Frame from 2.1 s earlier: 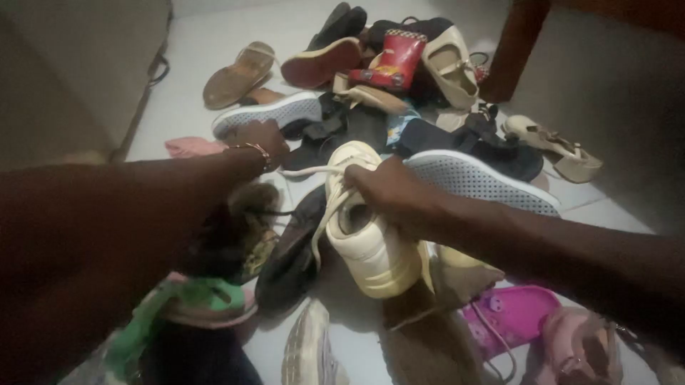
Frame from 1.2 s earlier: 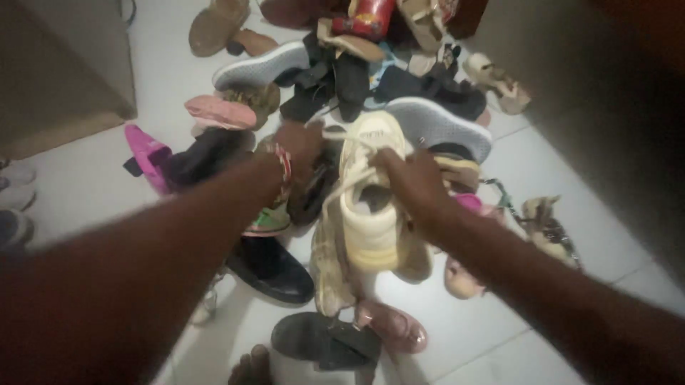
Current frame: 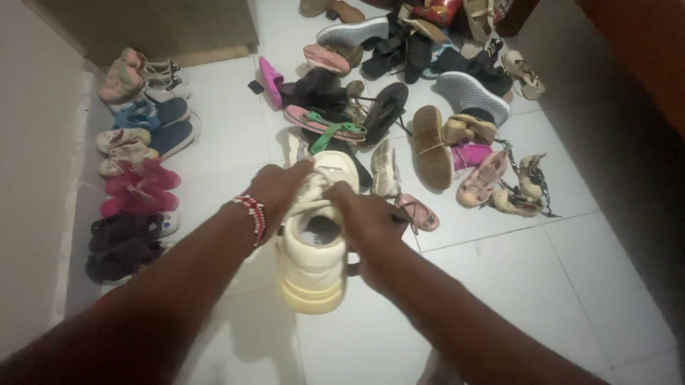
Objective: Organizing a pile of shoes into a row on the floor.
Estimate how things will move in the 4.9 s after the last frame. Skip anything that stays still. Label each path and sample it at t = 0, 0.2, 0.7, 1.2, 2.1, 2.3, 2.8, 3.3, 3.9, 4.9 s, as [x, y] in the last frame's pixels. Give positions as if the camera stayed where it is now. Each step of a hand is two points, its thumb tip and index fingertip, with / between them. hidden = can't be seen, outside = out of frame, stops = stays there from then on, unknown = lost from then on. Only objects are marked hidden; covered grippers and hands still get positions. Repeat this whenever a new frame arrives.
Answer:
cream lace-up sneaker: [317, 230] [302, 231] [382, 192] [454, 148] [532, 65] [524, 60] [499, 40] [475, 3] [520, 3] [479, 0]
left hand: [311, 158]/[307, 192] [298, 158]/[301, 185] [371, 134]/[371, 154] [430, 96]/[417, 124] [450, 76]/[441, 96] [443, 75]/[437, 92] [413, 67]/[421, 77] [396, 55]/[406, 60] [450, 29]/[453, 42] outside/[458, 23]
right hand: [325, 190]/[324, 206] [320, 195]/[318, 214] [409, 146]/[391, 172] [486, 99]/[464, 125] [545, 27]/[527, 56] [537, 27]/[520, 55] [501, 11]/[490, 37] outside/[467, 3] outside/[515, 1] outside

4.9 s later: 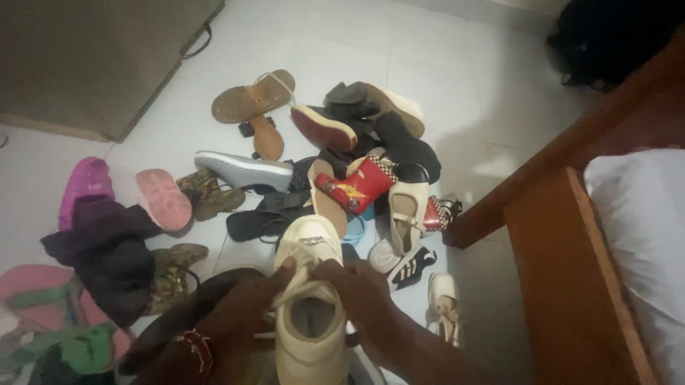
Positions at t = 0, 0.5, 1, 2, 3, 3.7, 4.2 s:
cream lace-up sneaker: [310, 299] [249, 255] [306, 173] [319, 121] [317, 130] [313, 131] [215, 163]
cream lace-up sneaker: [397, 107] [397, 107] [397, 107] [388, 97] [393, 110] [367, 64] [260, 129]
left hand: [287, 264]/[295, 295] [252, 236]/[269, 240] [310, 170]/[304, 168] [323, 114]/[310, 120] [320, 128]/[307, 131] [316, 129]/[305, 133] [231, 158]/[194, 171]
right hand: [317, 264]/[318, 279] [260, 217]/[249, 242] [320, 162]/[312, 154] [395, 112]/[395, 119] [410, 117]/[422, 113] [373, 83]/[383, 72] [262, 152]/[272, 150]

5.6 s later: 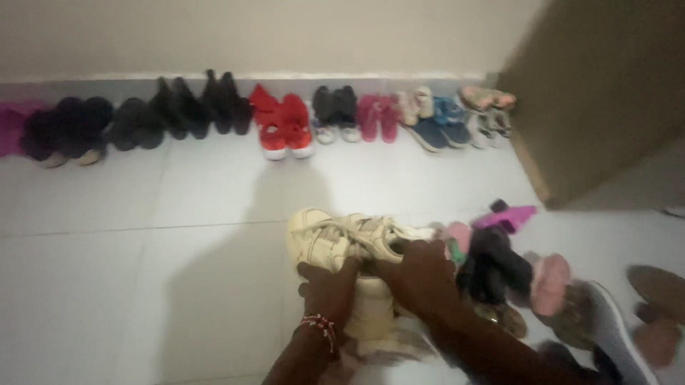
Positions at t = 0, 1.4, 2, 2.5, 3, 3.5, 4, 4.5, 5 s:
cream lace-up sneaker: [326, 251] outside outside outside outside outside outside outside outside
cream lace-up sneaker: [387, 241] outside [7, 66] outside outside outside outside outside outside
left hand: [359, 259]/[306, 272] [129, 177]/[115, 192] [128, 143]/[113, 157] [35, 123]/[21, 135] outside outside outside outside outside
right hand: [356, 261]/[388, 254] [110, 217]/[126, 190] [73, 177]/[102, 158] outside/[6, 118] outside outside outside outside outside

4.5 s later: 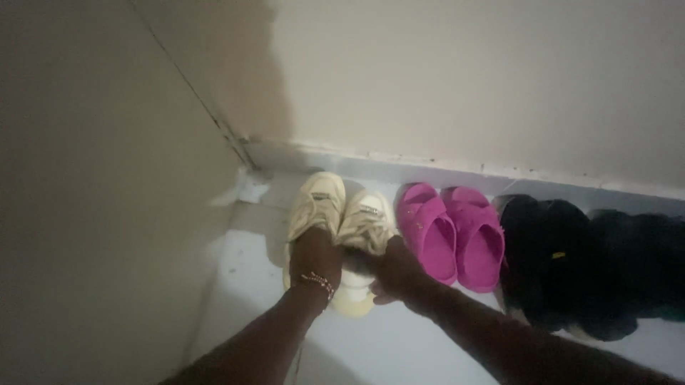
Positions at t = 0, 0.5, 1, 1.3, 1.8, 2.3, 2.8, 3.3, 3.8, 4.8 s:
cream lace-up sneaker: [316, 219] [307, 213] [311, 209] [316, 211] [314, 219] [305, 241] [305, 241] hidden hidden hidden
cream lace-up sneaker: [363, 248] [351, 238] [354, 229] [356, 229] [351, 233] [342, 265] [342, 265] hidden hidden hidden
left hand: [333, 245]/[326, 244] [336, 247]/[329, 244] [330, 252]/[334, 252] [338, 253]/[340, 253] [336, 261]/[335, 262] [339, 249]/[330, 249] [443, 247]/[429, 260] outside outside unknown
right hand: [347, 261]/[374, 256] [356, 283]/[357, 251] [358, 254]/[383, 249] [360, 252]/[378, 249] [352, 258]/[370, 253] [381, 251]/[375, 257] [462, 269]/[448, 277] outside outside unknown

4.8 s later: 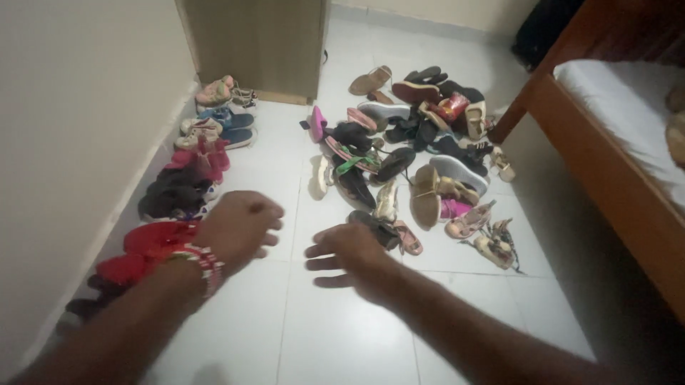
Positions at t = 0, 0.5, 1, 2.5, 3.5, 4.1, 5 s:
left hand: [277, 210]/[281, 217] [355, 184]/[355, 192] [366, 148]/[366, 157] [472, 283]/[468, 288] [431, 240]/[434, 249] [400, 195]/[403, 203] [357, 187]/[358, 192]
right hand: [325, 235]/[313, 243] [379, 207]/[372, 213] [380, 169]/[382, 173] [558, 339]/[547, 331] [481, 260]/[483, 264] [429, 210]/[430, 217] [387, 204]/[386, 213]

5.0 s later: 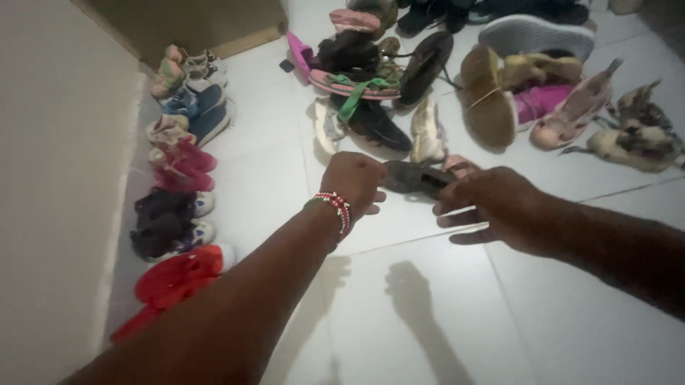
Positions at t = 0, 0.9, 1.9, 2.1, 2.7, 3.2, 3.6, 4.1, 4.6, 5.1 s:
black strap sandal: [530, 11] [530, 11] [530, 11] [530, 11] [530, 11] [530, 11] [530, 11] outside [536, 16] [515, 7]
left hand: [382, 167]/[387, 172] [599, 60]/[600, 72] [471, 49]/[475, 54] [441, 38]/[442, 48] outside outside outside outside outside [503, 5]/[498, 10]
right hand: [442, 196]/[441, 204] outside [540, 39]/[531, 49] [510, 24]/[498, 40] outside/[551, 0] outside outside outside outside [533, 0]/outside

